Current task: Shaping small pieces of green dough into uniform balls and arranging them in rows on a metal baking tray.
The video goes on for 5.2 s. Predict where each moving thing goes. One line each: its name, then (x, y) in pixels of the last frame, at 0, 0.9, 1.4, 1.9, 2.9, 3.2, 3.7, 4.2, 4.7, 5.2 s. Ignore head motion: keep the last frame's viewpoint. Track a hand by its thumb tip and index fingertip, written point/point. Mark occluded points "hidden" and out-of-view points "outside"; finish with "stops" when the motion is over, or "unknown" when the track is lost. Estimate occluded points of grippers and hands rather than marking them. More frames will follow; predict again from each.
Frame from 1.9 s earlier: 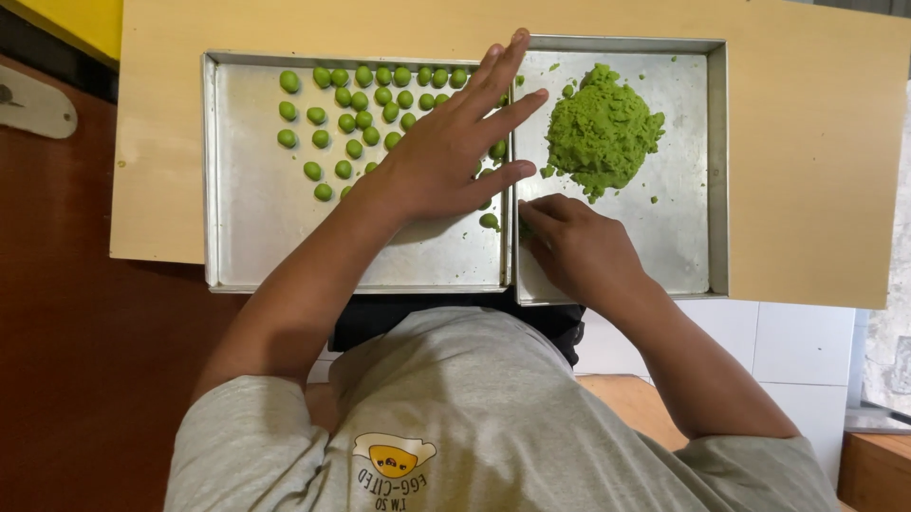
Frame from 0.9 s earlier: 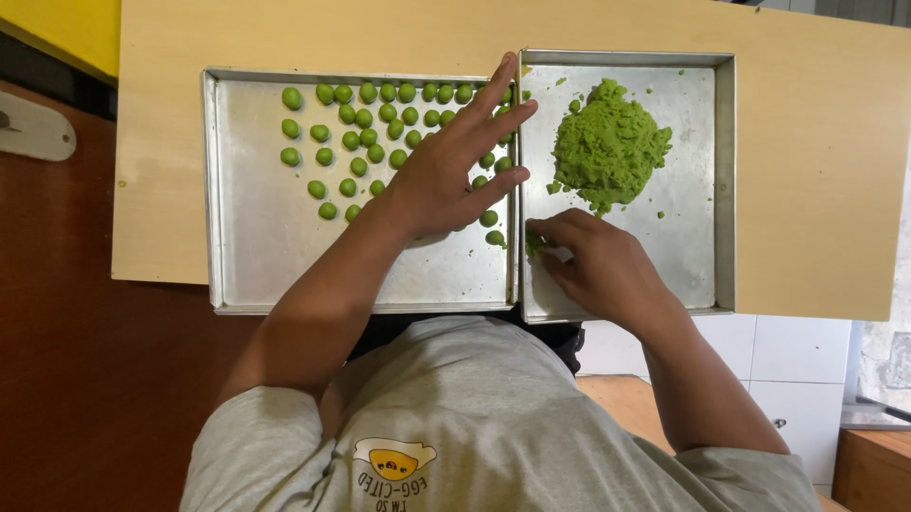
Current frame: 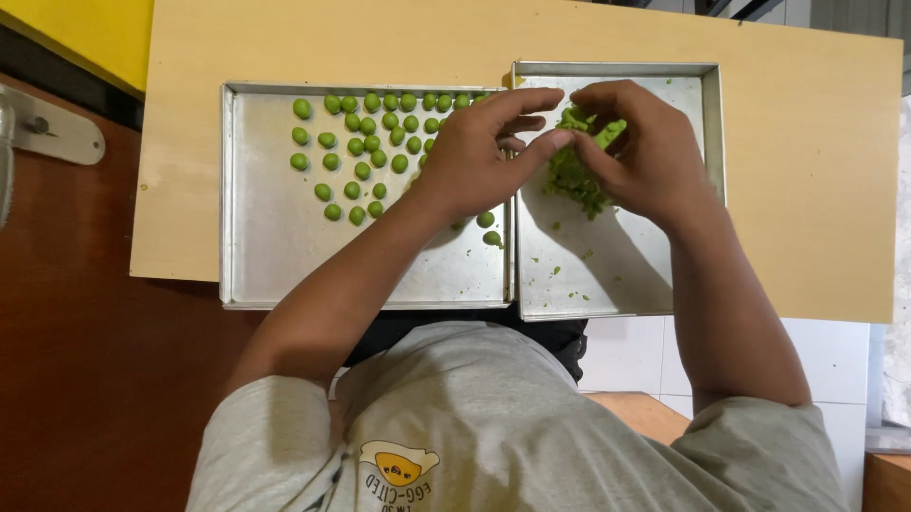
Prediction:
small piece of green dough: (608, 134) (539, 124) (534, 133) (520, 139) (530, 130) (532, 133) (536, 142) (539, 144) (533, 144) (530, 141)
left hand: (559, 139)/(563, 96) (536, 134)/(537, 113) (541, 149)/(543, 119) (538, 140)/(537, 134) (534, 138)/(536, 99) (536, 144)/(535, 99) (537, 153)/(538, 133) (542, 156)/(544, 134) (545, 152)/(542, 128) (538, 148)/(542, 132)
right hand: (573, 138)/(579, 99) (545, 146)/(549, 112) (561, 146)/(549, 137) (580, 143)/(580, 143) (546, 152)/(542, 127) (543, 152)/(541, 129) (537, 161)/(546, 144) (537, 160)/(543, 136) (540, 154)/(541, 134) (582, 145)/(575, 156)

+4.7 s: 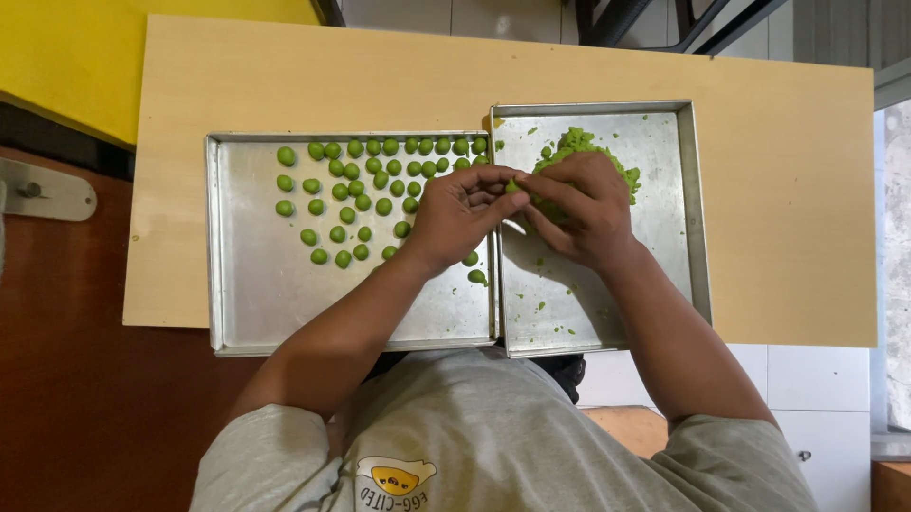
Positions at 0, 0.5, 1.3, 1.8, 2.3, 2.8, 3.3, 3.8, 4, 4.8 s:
small piece of green dough: (512, 186) (510, 183) hidden hidden hidden hidden hidden hidden (445, 203) hidden
left hand: (525, 194)/(522, 170) (518, 190)/(522, 173) (451, 164)/(526, 149) (457, 170)/(515, 141) (454, 169)/(511, 145) (424, 156)/(492, 120) (454, 166)/(500, 136) (428, 147)/(502, 130) (362, 138)/(447, 88) (396, 147)/(486, 110)
right hand: (520, 196)/(518, 180) (559, 188)/(554, 197) (489, 221)/(491, 158) (479, 237)/(474, 178) (479, 252)/(474, 184) (465, 258)/(455, 200) (475, 255)/(464, 190) (471, 251)/(461, 189) (466, 260)/(450, 210) (468, 243)/(452, 193)

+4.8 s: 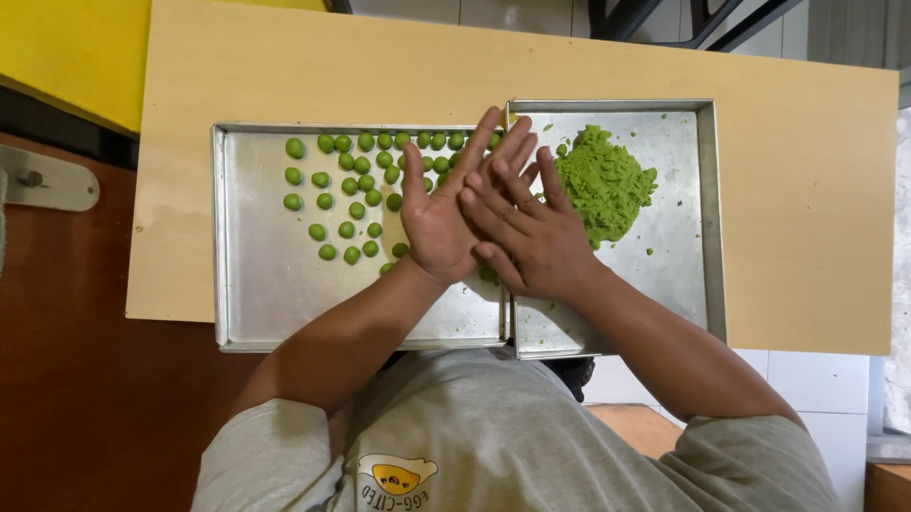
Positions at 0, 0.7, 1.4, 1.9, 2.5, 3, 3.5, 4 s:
small piece of green dough: hidden hidden (464, 211) (457, 218) (449, 227) hidden hidden hidden
left hand: (405, 145)/(498, 108) (384, 135)/(476, 92) (388, 136)/(484, 91) (391, 146)/(492, 101) (369, 131)/(464, 85) (372, 131)/(466, 87) (379, 137)/(471, 95) (380, 138)/(469, 98)
right hand: (477, 244)/(462, 193) (467, 285)/(443, 241) (480, 251)/(468, 200) (477, 263)/(462, 211) (478, 280)/(450, 252) (464, 292)/(435, 258) (463, 293)/(435, 257) (465, 289)/(439, 245)

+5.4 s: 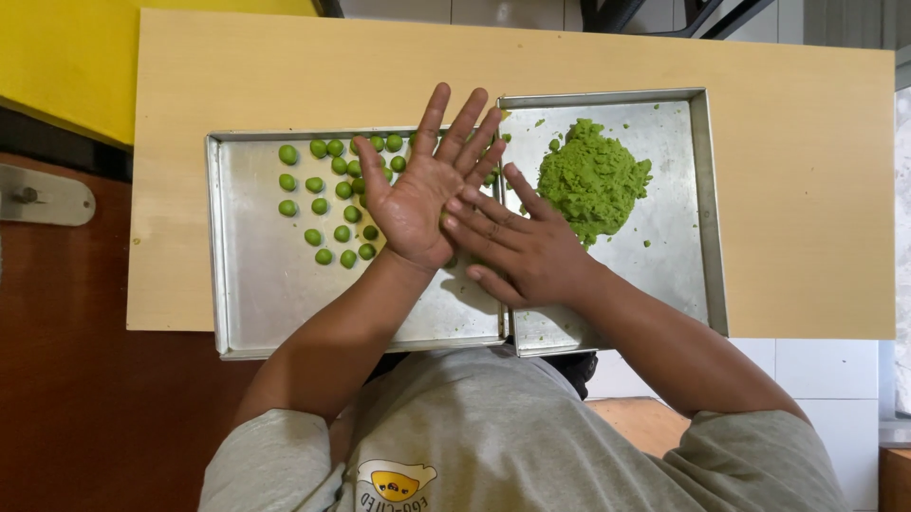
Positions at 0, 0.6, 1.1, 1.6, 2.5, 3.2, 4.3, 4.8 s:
left hand: (355, 140)/(446, 88) (358, 139)/(444, 92) (373, 139)/(464, 97) (397, 140)/(492, 113) (399, 139)/(494, 113) (373, 141)/(468, 93) (367, 135)/(459, 89) (391, 134)/(496, 103)
right hand: (469, 266)/(444, 223) (475, 251)/(456, 209) (472, 255)/(450, 208) (469, 260)/(450, 208) (462, 265)/(447, 204) (466, 244)/(455, 191) (460, 279)/(436, 243) (460, 278)/(442, 223)

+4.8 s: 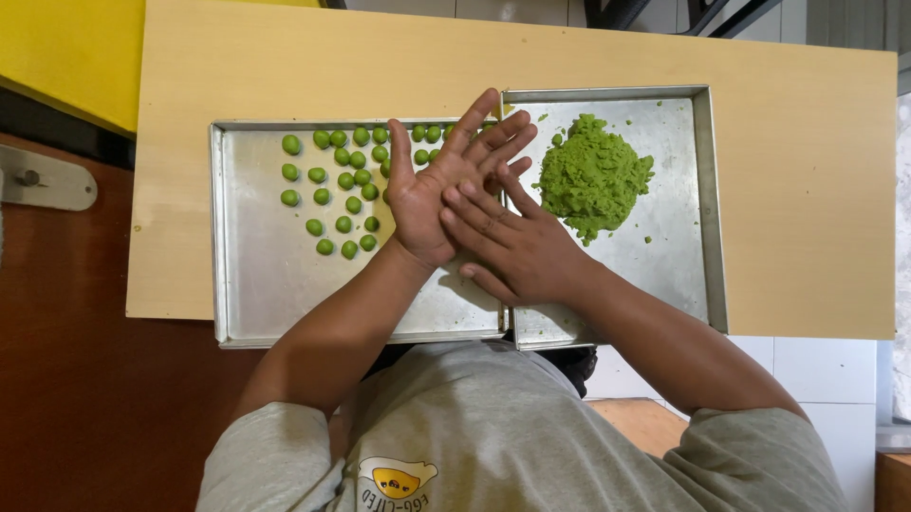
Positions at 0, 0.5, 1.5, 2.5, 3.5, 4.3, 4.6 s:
left hand: (391, 124)/(496, 94) (336, 122)/(433, 67) (398, 128)/(499, 99) (399, 126)/(495, 101) (325, 125)/(415, 64) (428, 135)/(523, 122) (387, 123)/(484, 89)
right hand: (459, 270)/(442, 215) (462, 252)/(443, 204) (463, 241)/(459, 178) (455, 278)/(441, 206) (460, 244)/(456, 176) (459, 278)/(435, 220) (465, 242)/(455, 179)

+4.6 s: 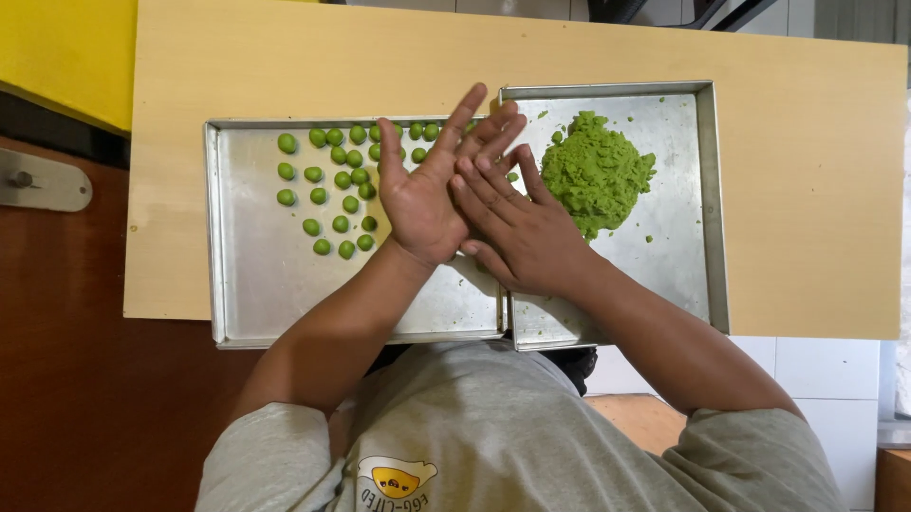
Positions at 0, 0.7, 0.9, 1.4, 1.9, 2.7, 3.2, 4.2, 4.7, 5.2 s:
left hand: (383, 124)/(482, 89) (375, 124)/(466, 88) (434, 134)/(526, 131) (352, 131)/(447, 81) (419, 132)/(523, 119) (406, 135)/(501, 111) (361, 125)/(448, 82) (389, 131)/(477, 100) (371, 129)/(458, 90) (358, 129)/(449, 83)
right hand: (463, 243)/(453, 180) (457, 297)/(428, 248) (461, 284)/(437, 227) (460, 260)/(442, 204) (462, 262)/(445, 204) (460, 245)/(447, 185) (460, 290)/(431, 244) (459, 283)/(433, 237) (463, 281)/(434, 244) (463, 276)/(435, 236)

